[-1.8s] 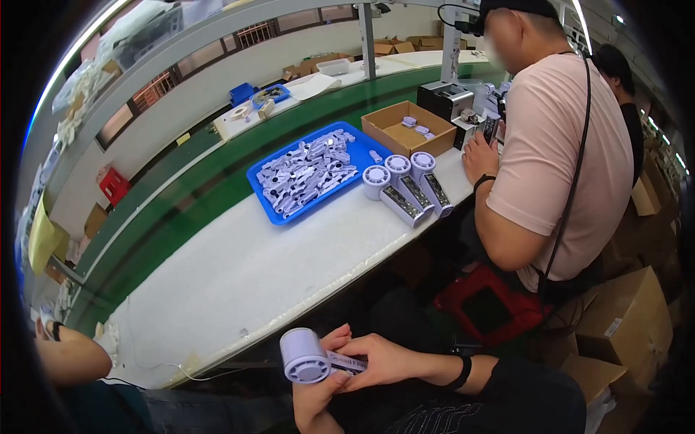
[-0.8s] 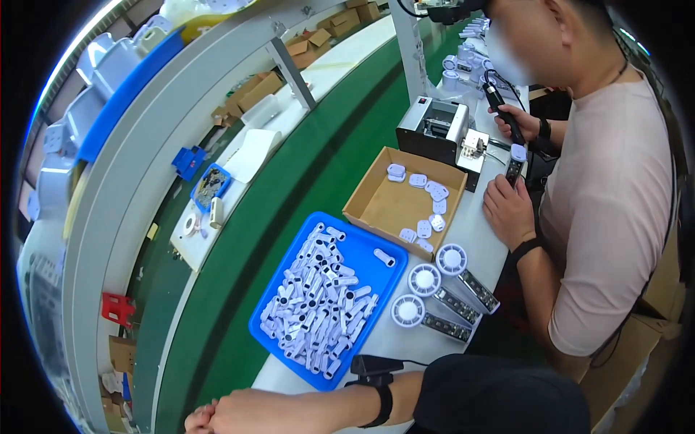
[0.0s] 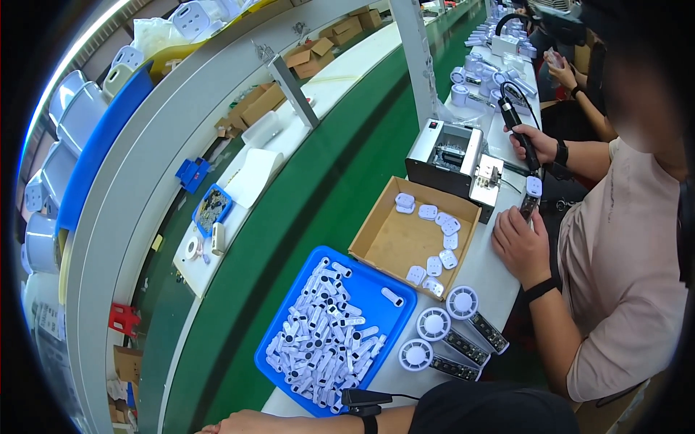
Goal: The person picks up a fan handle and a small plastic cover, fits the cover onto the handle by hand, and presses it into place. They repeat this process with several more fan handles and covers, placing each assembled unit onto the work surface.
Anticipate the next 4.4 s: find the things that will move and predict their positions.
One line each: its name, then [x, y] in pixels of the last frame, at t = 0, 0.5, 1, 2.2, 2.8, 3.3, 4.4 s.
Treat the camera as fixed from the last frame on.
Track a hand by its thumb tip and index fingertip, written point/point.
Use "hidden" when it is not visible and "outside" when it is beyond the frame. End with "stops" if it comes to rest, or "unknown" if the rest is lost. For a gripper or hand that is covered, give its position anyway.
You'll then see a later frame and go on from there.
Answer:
lavender handheld fan: [434, 361] [434, 361] [434, 361] [434, 361] [434, 361] [416, 402] outside
small lavender plastic cover: hidden hidden hidden hidden [371, 380] [444, 402] outside
left hand: [201, 393]/[206, 357] [200, 422]/[203, 386] outside/[213, 431] outside [347, 404]/[328, 392] [408, 403]/[384, 381] outside
right hand: outside outside outside [324, 371]/[322, 360] [366, 366]/[371, 354] [446, 397]/[444, 387] outside

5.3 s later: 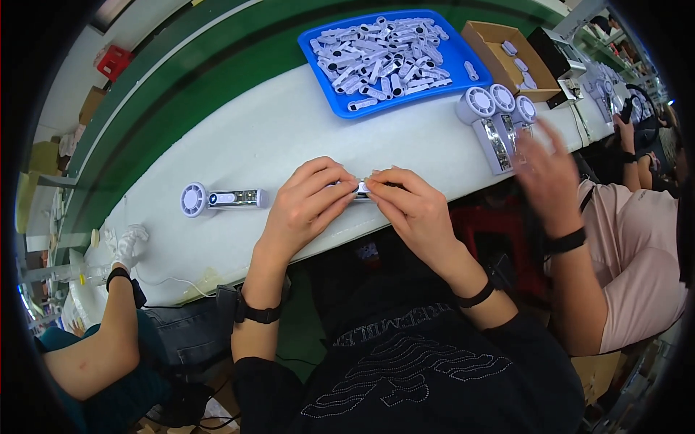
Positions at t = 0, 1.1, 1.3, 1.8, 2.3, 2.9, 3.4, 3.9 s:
lavender handheld fan: [356, 190] [348, 189] [343, 222] [310, 237] [288, 190] [215, 209] stops
lavender handheld fan: [486, 126] [486, 126] [486, 126] [486, 126] [486, 126] [486, 126] [469, 126] [342, 200]
small lavender plastic cover: [363, 188] [360, 187] [354, 202] [335, 255] [304, 203] [222, 210] stops
small lavender plastic cover: hidden hidden hidden hidden hidden hidden [489, 194] [361, 197]
left hand: [346, 197]/[349, 185] [346, 208]/[349, 189] [350, 242]/[332, 224] [297, 279]/[321, 201] [288, 172]/[243, 155] [270, 143]/[232, 129] [455, 128]/[462, 95] [340, 213]/[327, 179]
right hand: [375, 196]/[369, 183] [375, 211]/[370, 181] [382, 259]/[372, 224] [337, 296]/[335, 264] [370, 158]/[371, 153] [387, 69]/[387, 64] [488, 203]/[487, 200] [379, 199]/[376, 186]

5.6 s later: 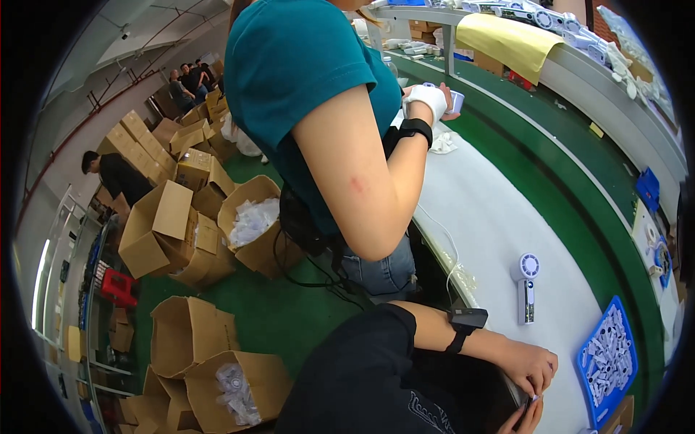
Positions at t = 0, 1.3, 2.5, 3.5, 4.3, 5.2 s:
lavender handheld fan: [532, 397] [534, 391] [545, 392] [550, 381] [538, 380] [539, 382]
small lavender plastic cover: [534, 398] [538, 394] [548, 392] hidden [539, 389] [539, 389]
left hand: [527, 399]/[532, 397] [523, 396]/[538, 389] [540, 392]/[546, 389] [546, 383]/[552, 381] [530, 387]/[540, 388] [531, 383]/[542, 382]
right hand: [526, 404]/[539, 397] [535, 403]/[542, 399] [547, 400]/[551, 394] [546, 396]/[556, 388] [529, 405]/[543, 397] [529, 402]/[545, 397]

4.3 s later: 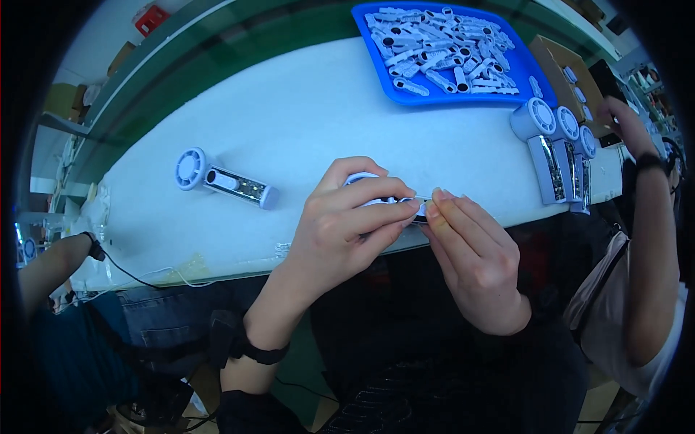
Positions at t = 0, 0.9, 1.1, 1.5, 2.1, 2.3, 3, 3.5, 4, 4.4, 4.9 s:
lavender handheld fan: [393, 203] [395, 205] [396, 208] [394, 187] [418, 179] [424, 176] [440, 166] [449, 143] [447, 130] [446, 130] [447, 137]
left hand: [400, 219]/[412, 205] [394, 213]/[403, 196] [394, 217]/[406, 201] [395, 214]/[407, 194] [420, 186]/[418, 168] [425, 174]/[420, 163] [432, 175]/[420, 158] [433, 173]/[426, 142] [435, 161]/[435, 127] [433, 160]/[436, 131] [434, 156]/[438, 135]
right hand: [437, 227]/[435, 204] [430, 226]/[438, 200] [432, 230]/[439, 206] [432, 215]/[435, 190] [424, 203]/[426, 168] [420, 186]/[419, 148] [435, 175]/[445, 139] [459, 161]/[456, 123] [459, 145]/[462, 109] [456, 147]/[457, 112] [453, 149]/[460, 115]

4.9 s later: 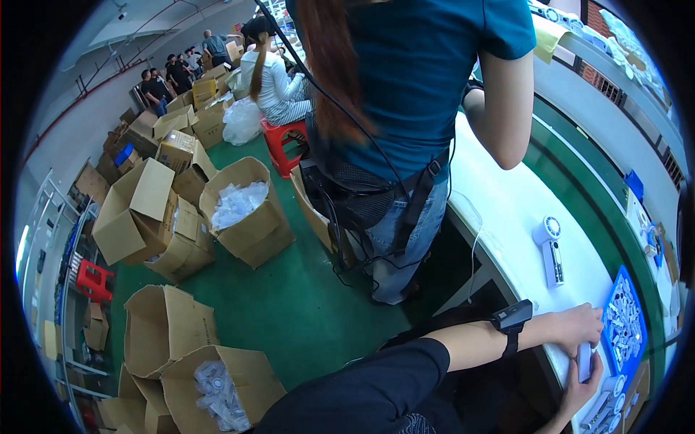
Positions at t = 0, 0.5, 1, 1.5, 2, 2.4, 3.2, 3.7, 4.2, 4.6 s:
lavender handheld fan: [584, 355] [583, 357] [585, 356] [581, 361] [583, 356] [561, 363] [534, 359] [536, 358] [525, 361] [524, 359]
small lavender plastic cover: hidden hidden hidden hidden [584, 366] [558, 375] hidden hidden hidden [516, 375]
left hand: [575, 355]/[586, 349] [572, 361]/[582, 352] [570, 361]/[579, 347] [570, 360]/[578, 347] [544, 358]/[564, 356] [526, 375]/[543, 349] [489, 386]/[517, 380] [492, 382]/[510, 382] [501, 383]/[499, 384] [498, 366]/[496, 374]
right hand: [577, 364]/[595, 354] [575, 368]/[591, 358] [573, 370]/[590, 359] [574, 369]/[592, 357] [546, 378]/[567, 362] [516, 385]/[528, 368] [475, 387]/[495, 371] [475, 384]/[498, 370] [464, 389]/[480, 383] [470, 381]/[478, 381]

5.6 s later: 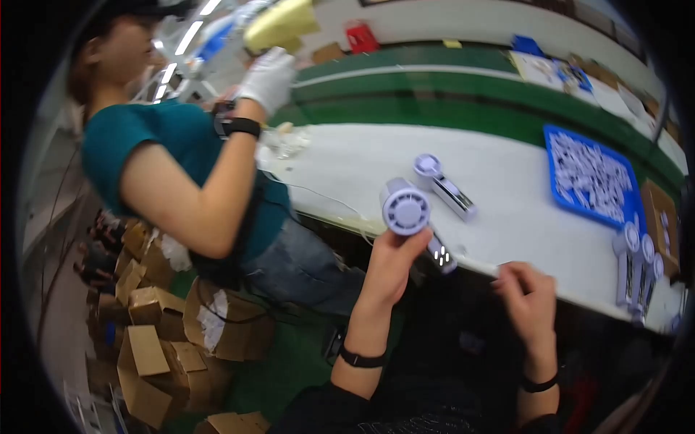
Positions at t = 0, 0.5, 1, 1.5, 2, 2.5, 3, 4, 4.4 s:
lavender handheld fan: [416, 222] [376, 157] [318, 139] stops
lavender handheld fan: [627, 260] [627, 260] [627, 260] [627, 260] [627, 260] [627, 260] [564, 245] [538, 262] [539, 262]
small lavender plastic cover: [431, 243] [384, 168] [315, 144] stops
small lavender plastic cover: hidden hidden hidden hidden [590, 141] [647, 278] [605, 278] [547, 264] [548, 265]
left hand: [426, 233]/[426, 219] [376, 148]/[371, 166] [439, 204]/[433, 203] [511, 240]/[504, 246] [497, 224]/[491, 234] [608, 239]/[626, 218] [550, 252]/[557, 213] [533, 262]/[547, 252] [532, 268]/[546, 261]
right hand: [500, 275]/[502, 273] [532, 225]/[534, 235] [574, 199]/[567, 218] [581, 176]/[590, 160] [579, 149]/[586, 143] [652, 269]/[645, 250] [600, 279]/[608, 262] [552, 280]/[556, 266] [551, 282]/[556, 269]

